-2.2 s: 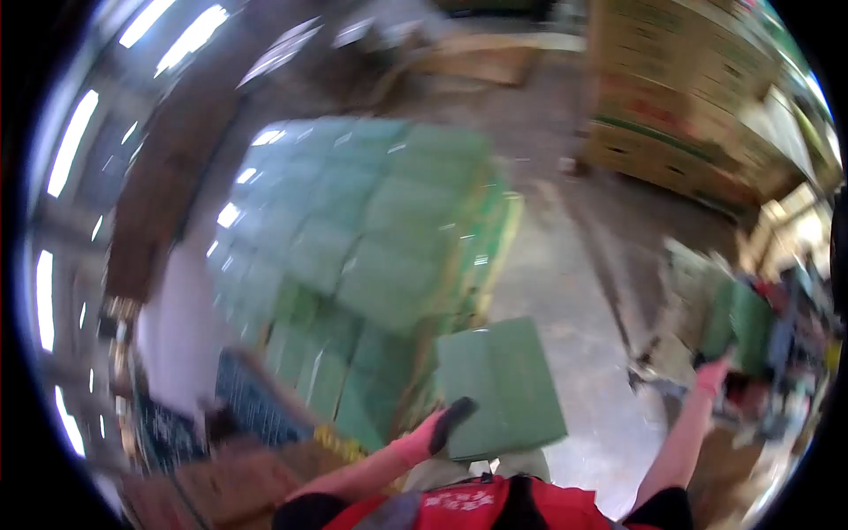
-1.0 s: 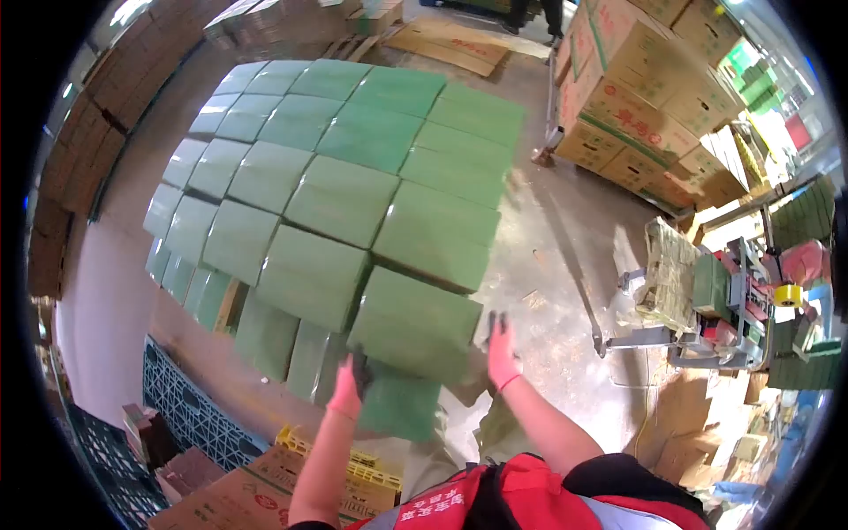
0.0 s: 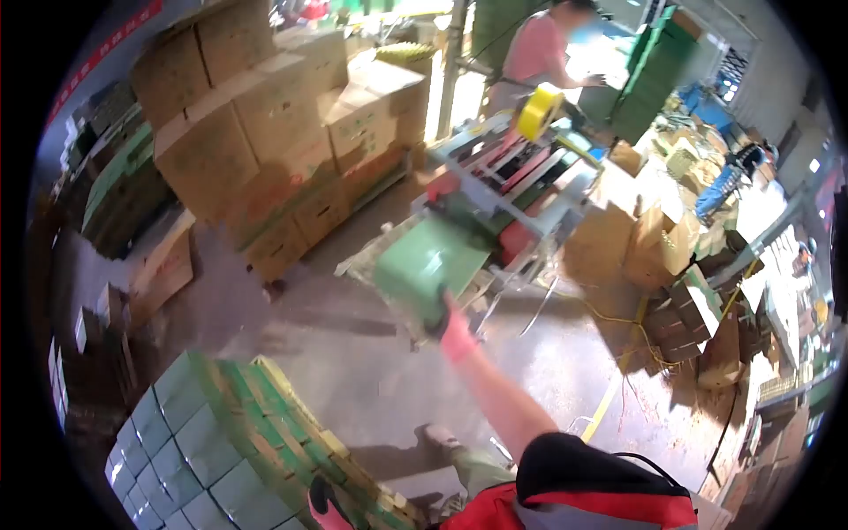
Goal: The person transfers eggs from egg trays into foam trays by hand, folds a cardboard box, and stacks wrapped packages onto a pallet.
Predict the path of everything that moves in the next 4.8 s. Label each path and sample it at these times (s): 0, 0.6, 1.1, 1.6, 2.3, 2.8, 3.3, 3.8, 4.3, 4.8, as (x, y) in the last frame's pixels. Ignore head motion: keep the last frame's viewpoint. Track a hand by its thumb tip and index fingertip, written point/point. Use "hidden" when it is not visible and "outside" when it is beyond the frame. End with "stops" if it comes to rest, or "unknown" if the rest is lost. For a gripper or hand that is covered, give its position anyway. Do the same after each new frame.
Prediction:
light green carton: (427, 265) outside outside hidden hidden hidden hidden hidden hidden hidden
light green carton: hidden (467, 267) (424, 254) outside hidden hidden hidden hidden hidden hidden
light green carton: hidden hidden hidden hidden hidden hidden (362, 329) (371, 301) (364, 446) outside
light green carton: hidden hidden hidden hidden hidden hidden hidden (442, 237) (442, 239) (293, 455)
left hand: (329, 493)/(323, 481) outside outside unknown
right hand: (445, 292)/(433, 291) (387, 488)/(370, 474) (451, 257)/(441, 256) (303, 514)/(291, 507) unknown

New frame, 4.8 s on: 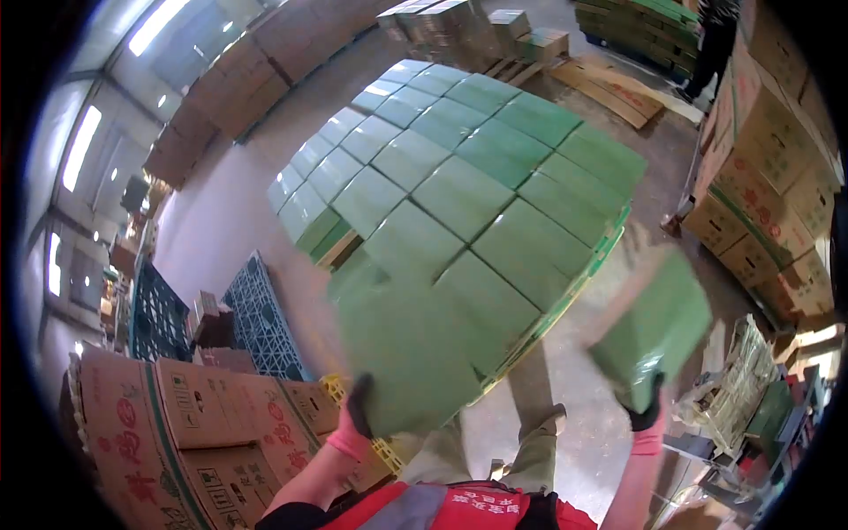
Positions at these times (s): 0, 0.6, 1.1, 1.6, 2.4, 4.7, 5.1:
light green carton: (404, 358) (325, 248) stops
light green carton: (652, 329) (342, 298) (365, 296) stops
light green carton: hidden (724, 406) (724, 406) (641, 416) (465, 398) hidden hidden
light green carton: hidden hidden hidden (776, 407) (776, 407) (776, 407) (782, 372)
left hand: (365, 377)/(385, 372) (305, 263)/(314, 268) (336, 298)/(347, 299) unknown
right hand: (661, 388)/(653, 372) (369, 311)/(390, 294) (368, 339)/(384, 328) unknown

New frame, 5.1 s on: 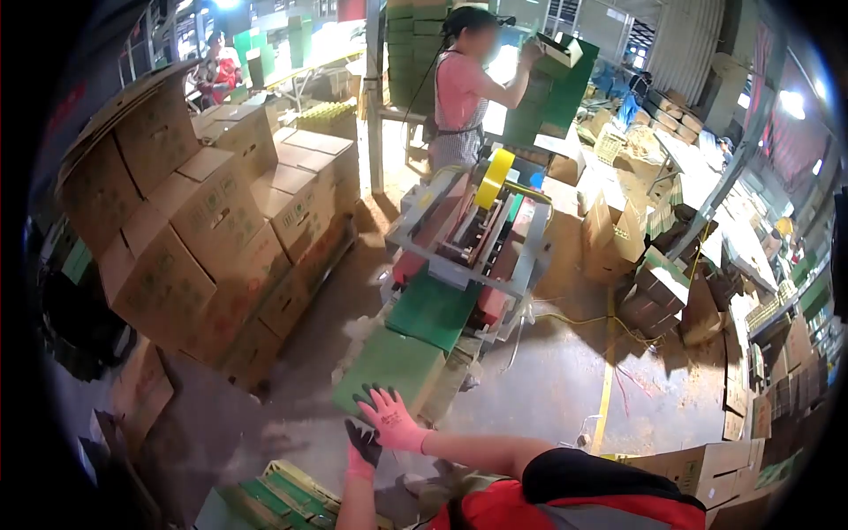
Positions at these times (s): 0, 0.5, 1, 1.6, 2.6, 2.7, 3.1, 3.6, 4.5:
light green carton: (388, 371) (390, 388) (384, 388) (345, 447) outside outside hidden hidden hidden
dark green carton: (432, 307) (432, 307) (432, 307) (391, 367) outside outside hidden hidden hidden
dark green carton: hidden hidden hidden (435, 300) (354, 505) outside hidden hidden hidden
left hand: (348, 425)/(360, 422) (367, 415)/(374, 406) (355, 417)/(364, 408) (317, 477)/(325, 469) unknown
right hand: (378, 434)/(361, 400) (465, 368)/(465, 352) (492, 329)/(488, 324) (458, 324)/(449, 341) (386, 497)/(366, 503) outside unknown

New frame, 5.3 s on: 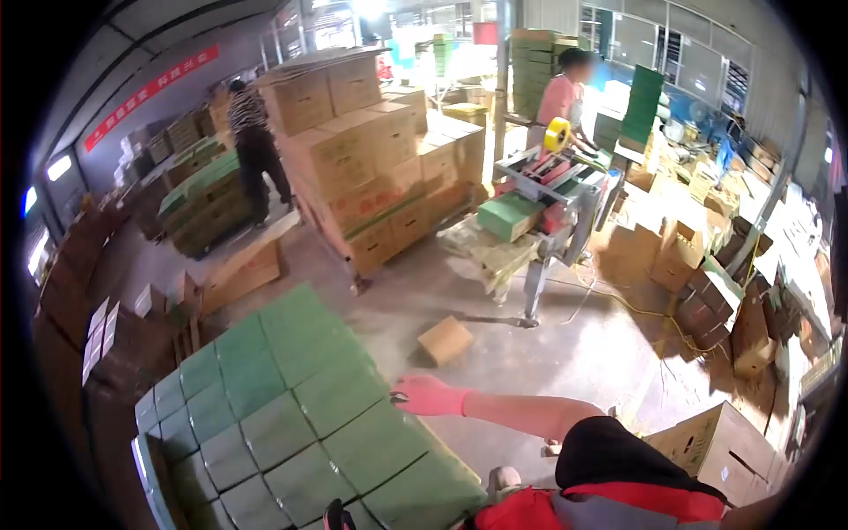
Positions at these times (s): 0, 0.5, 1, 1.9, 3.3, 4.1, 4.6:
light green carton: (509, 216) (509, 216) (480, 237) (458, 267) (356, 430) outside outside
light green carton: hidden hidden (514, 159) (514, 159) (383, 299) outside (187, 520)
light green carton: hidden hidden hidden hidden (409, 244) (151, 493) (156, 484)
left hand: (345, 512)/(340, 502) (435, 365)/(431, 356) (458, 244)/(465, 249) (446, 245)/(451, 247) (335, 437)/(345, 425) unknown
right hand: (398, 405)/(394, 395) (484, 263)/(483, 242) (481, 238)/(478, 220) (529, 220)/(532, 214) (430, 262)/(414, 270) (163, 487)/(172, 498) (237, 526)/(238, 519)

